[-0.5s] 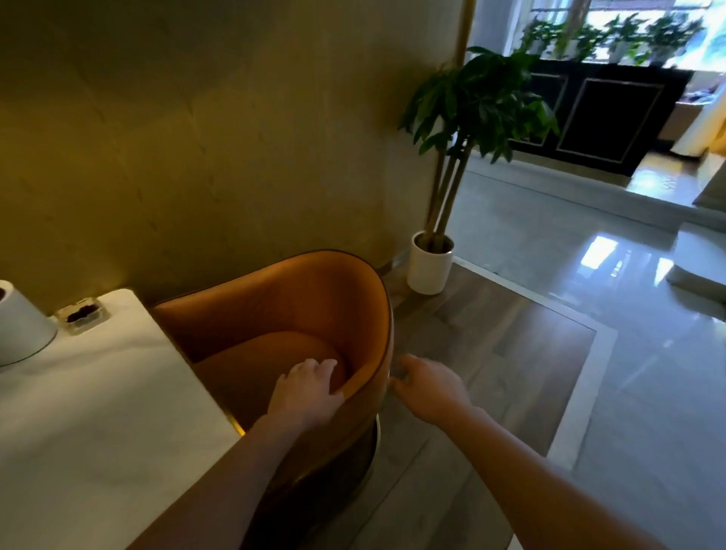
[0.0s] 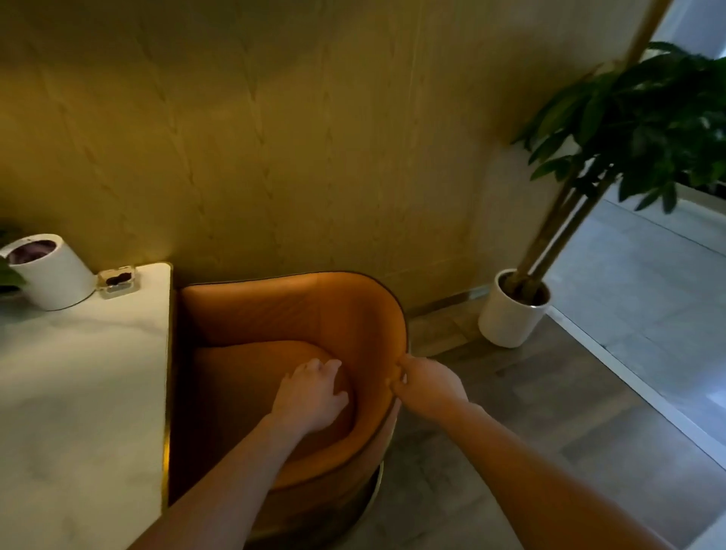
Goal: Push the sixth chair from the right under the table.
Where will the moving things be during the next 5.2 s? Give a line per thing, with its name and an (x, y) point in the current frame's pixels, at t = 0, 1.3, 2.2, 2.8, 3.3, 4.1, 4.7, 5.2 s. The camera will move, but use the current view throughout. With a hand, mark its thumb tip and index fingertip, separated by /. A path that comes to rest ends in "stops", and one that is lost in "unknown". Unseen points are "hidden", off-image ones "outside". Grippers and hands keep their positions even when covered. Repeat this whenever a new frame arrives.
orange leather tub chair: (284, 397) (312, 375) (328, 352) (332, 342) (335, 333) (338, 328) (336, 322) (339, 321)
left hand: (349, 384)/(341, 352) (391, 340)/(379, 364) (388, 317)/(382, 331) (389, 312)/(381, 333) (384, 315)/(394, 328) (379, 316)/(387, 332) (376, 315)/(374, 333) (374, 317)/(363, 335)
right hand: (387, 374)/(390, 373) (376, 313)/(383, 319) (371, 291)/(378, 291) (366, 291)/(369, 288) (365, 289)/(370, 283) (364, 289)/(368, 289) (355, 283)/(354, 287) (356, 285)/(350, 289)

